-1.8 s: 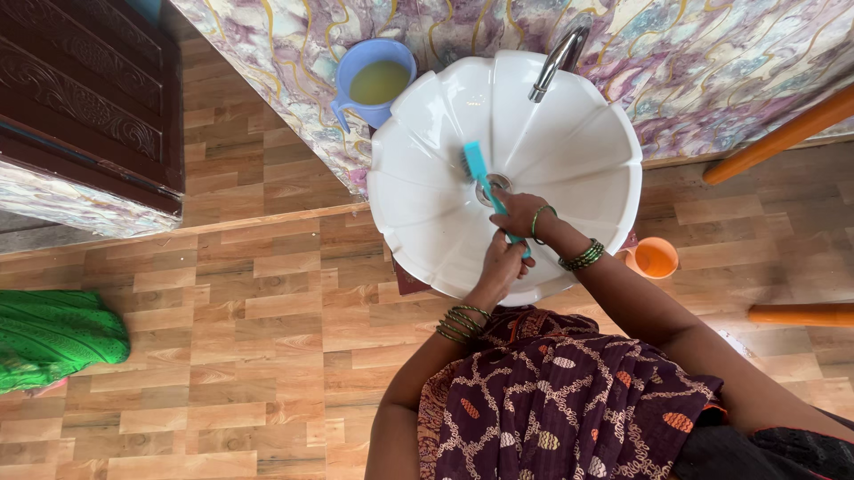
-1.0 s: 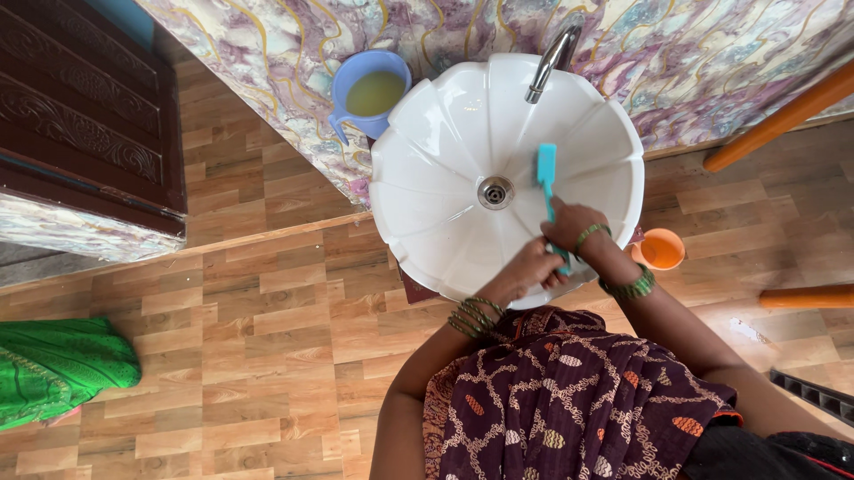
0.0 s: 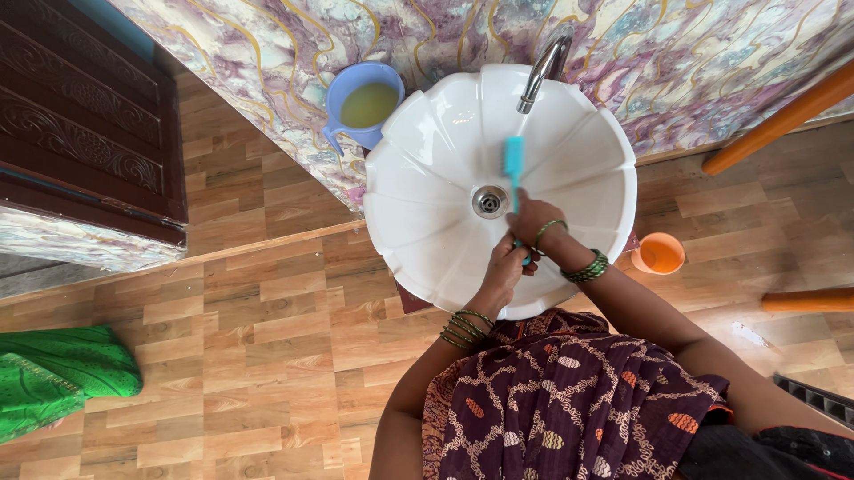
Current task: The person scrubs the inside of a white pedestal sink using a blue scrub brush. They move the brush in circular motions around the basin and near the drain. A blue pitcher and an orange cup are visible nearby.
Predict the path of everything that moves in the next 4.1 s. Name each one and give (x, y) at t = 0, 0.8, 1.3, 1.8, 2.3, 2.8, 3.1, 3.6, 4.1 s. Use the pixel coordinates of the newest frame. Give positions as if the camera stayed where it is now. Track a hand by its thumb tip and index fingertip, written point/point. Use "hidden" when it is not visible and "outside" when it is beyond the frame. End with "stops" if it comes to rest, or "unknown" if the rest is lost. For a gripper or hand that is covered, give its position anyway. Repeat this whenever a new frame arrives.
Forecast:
turquoise scrub brush: (515, 189) (491, 209) (483, 196) (520, 183) (491, 248) (496, 188) (481, 247) (456, 199) (525, 202)
left hand: (526, 247)/(532, 239) (532, 254)/(538, 254) (523, 247)/(522, 240) (527, 246)/(531, 240) (553, 283)/(564, 284) (527, 238)/(533, 239) (542, 278)/(556, 281) (506, 236)/(515, 235) (551, 260)/(561, 266)
right hand: (512, 217)/(522, 196) (500, 235)/(495, 205) (492, 225)/(490, 199) (516, 213)/(528, 196) (508, 272)/(497, 246) (501, 211)/(507, 189) (502, 270)/(481, 242) (470, 223)/(455, 192) (529, 229)/(535, 208)

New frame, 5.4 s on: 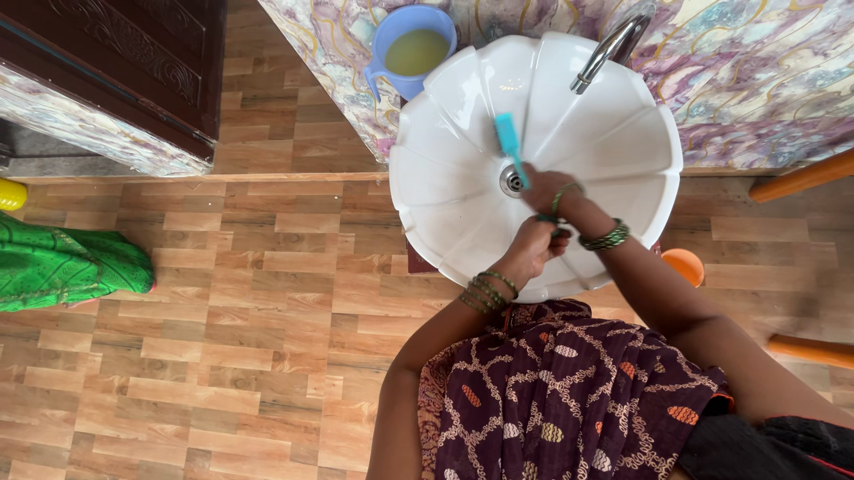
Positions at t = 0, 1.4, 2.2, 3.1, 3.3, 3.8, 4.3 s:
turquoise scrub brush: (519, 167) (490, 196) (537, 159) (535, 214) (541, 189) (522, 212) (584, 189)
left hand: (554, 225)/(562, 222) (540, 250)/(549, 249) (554, 224)/(562, 227) (562, 267)/(565, 271) (560, 248)/(565, 246) (567, 264)/(563, 254) (580, 254)/(586, 254)
right hand: (524, 190)/(526, 168) (504, 225)/(498, 194) (538, 188)/(547, 165) (538, 232)/(542, 214) (544, 212)/(550, 191) (530, 236)/(531, 207) (574, 218)/(592, 190)

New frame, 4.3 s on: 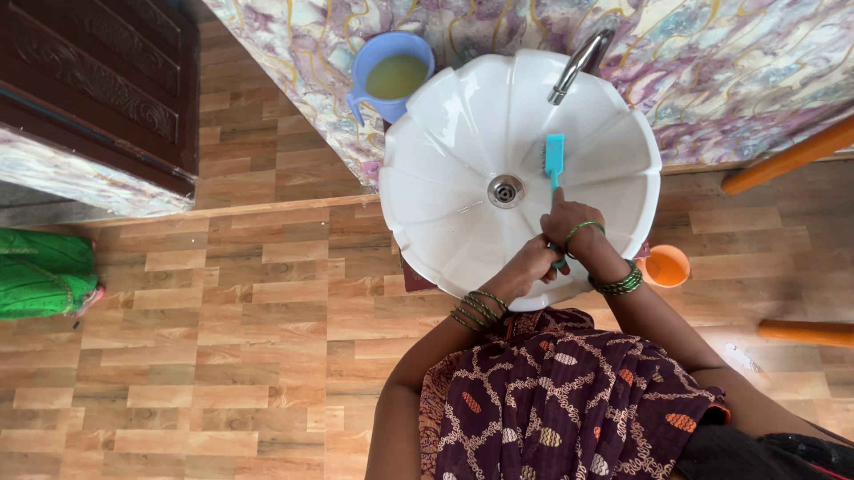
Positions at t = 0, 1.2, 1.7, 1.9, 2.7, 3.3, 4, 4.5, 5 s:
turquoise scrub brush: (555, 188) (448, 160) (452, 199) (471, 235) (547, 142) (613, 205) (575, 212) (530, 216) (554, 217)
left hand: (558, 250)/(564, 251) (508, 206)/(510, 211) (520, 229)/(523, 232) (528, 249)/(537, 256) (538, 234)/(527, 222) (579, 251)/(570, 236) (631, 233)/(623, 236) (596, 223)/(567, 245) (604, 240)/(582, 244)
right hand: (548, 217)/(563, 189) (465, 191)/(458, 159) (473, 222)/(456, 195) (503, 253)/(478, 228) (551, 174)/(562, 146) (636, 228)/(629, 210) (600, 249)/(596, 240) (559, 255)/(568, 262) (592, 247)/(593, 253)

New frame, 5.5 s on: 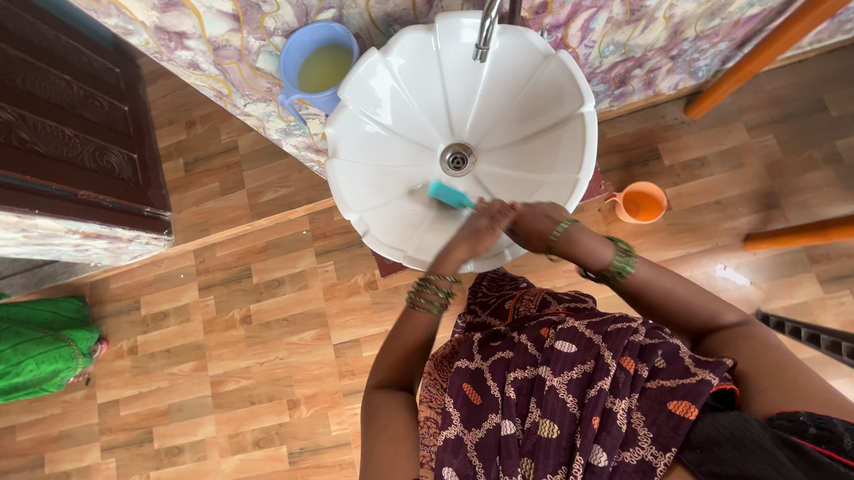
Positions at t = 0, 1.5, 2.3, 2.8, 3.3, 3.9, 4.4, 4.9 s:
turquoise scrub brush: (472, 205) (438, 174) (421, 150) (537, 144) (440, 122) (483, 235) (493, 143) (460, 213)
left hand: (514, 207)/(508, 215) (481, 176)/(478, 182) (483, 161)/(464, 156) (583, 180)/(574, 165) (495, 137)/(479, 143) (551, 237)/(538, 239) (538, 159)/(540, 156) (522, 214)/(509, 219)
right hand: (511, 231)/(520, 232) (479, 195)/(483, 194) (460, 182)/(453, 160) (560, 189)/(558, 177) (476, 162)/(472, 148) (536, 254)/(543, 256) (533, 180)/(535, 182) (509, 236)/(508, 231)

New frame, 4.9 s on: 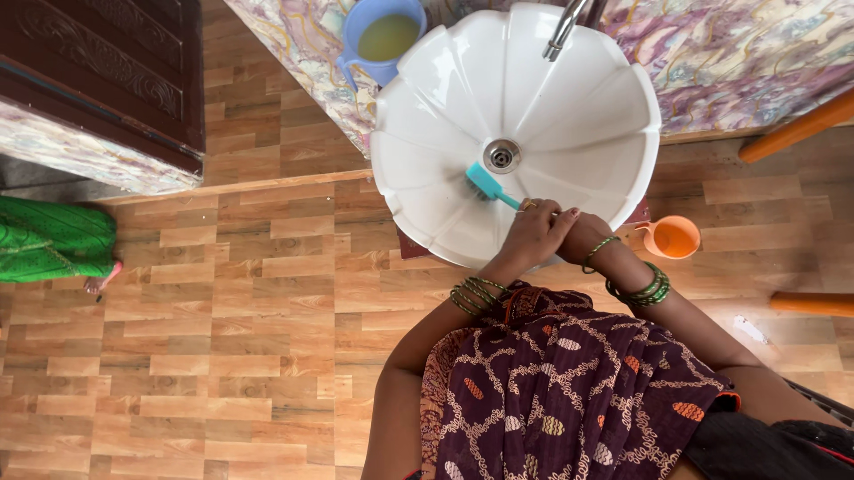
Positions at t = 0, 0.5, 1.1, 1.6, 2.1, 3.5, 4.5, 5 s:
turquoise scrub brush: (508, 200) (508, 124) (484, 163) (504, 166) (523, 134) (578, 133) (539, 137) (517, 126)
blue plastic pitcher: (383, 36) (383, 36) (383, 36) (389, 23) (351, 37) (452, 58) (361, 28) (388, 10)
left hand: (575, 212)/(557, 215) (566, 151)/(548, 139) (454, 80)/(458, 81) (373, 47)/(350, 58) (314, 61)/(289, 57) (401, 60)/(380, 55) (338, 58)/(321, 61) (364, 40)/(342, 40)
right hand: (551, 233)/(551, 227) (532, 170)/(534, 158) (507, 198)/(502, 174) (527, 203)/(524, 175) (540, 178)/(539, 146) (591, 168)/(591, 142) (553, 176)/(557, 146) (538, 165)/(538, 133)

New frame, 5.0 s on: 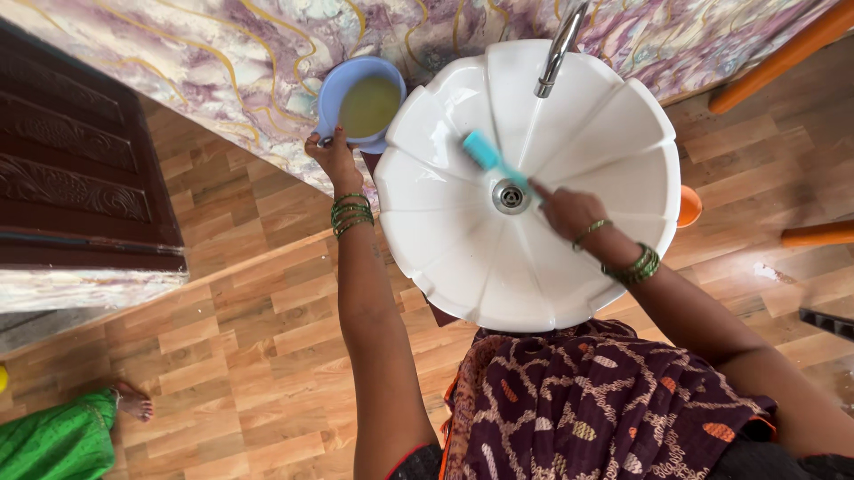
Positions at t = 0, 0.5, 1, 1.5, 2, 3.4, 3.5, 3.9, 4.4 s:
turquoise scrub brush: (511, 175) (520, 199) (557, 226) (497, 237) (469, 218) (534, 179) (504, 187) (542, 252) (547, 223)
blue plastic pitcher: (362, 103) (393, 119) stops
left hand: (340, 127)/(318, 132) (443, 158)/(420, 145) (644, 248)/(629, 230) (582, 238)/(557, 249) (544, 218)/(523, 217) (607, 198)/(586, 193) (586, 196)/(559, 202) (644, 254)/(608, 263) (624, 230)/(600, 239)
right hand: (541, 207)/(532, 177) (548, 232)/(540, 207) (606, 257)/(587, 234) (555, 256)/(543, 241) (512, 238)/(508, 224) (565, 211)/(565, 199) (546, 215)/(548, 208) (594, 280)/(590, 266) (590, 248)/(592, 244)

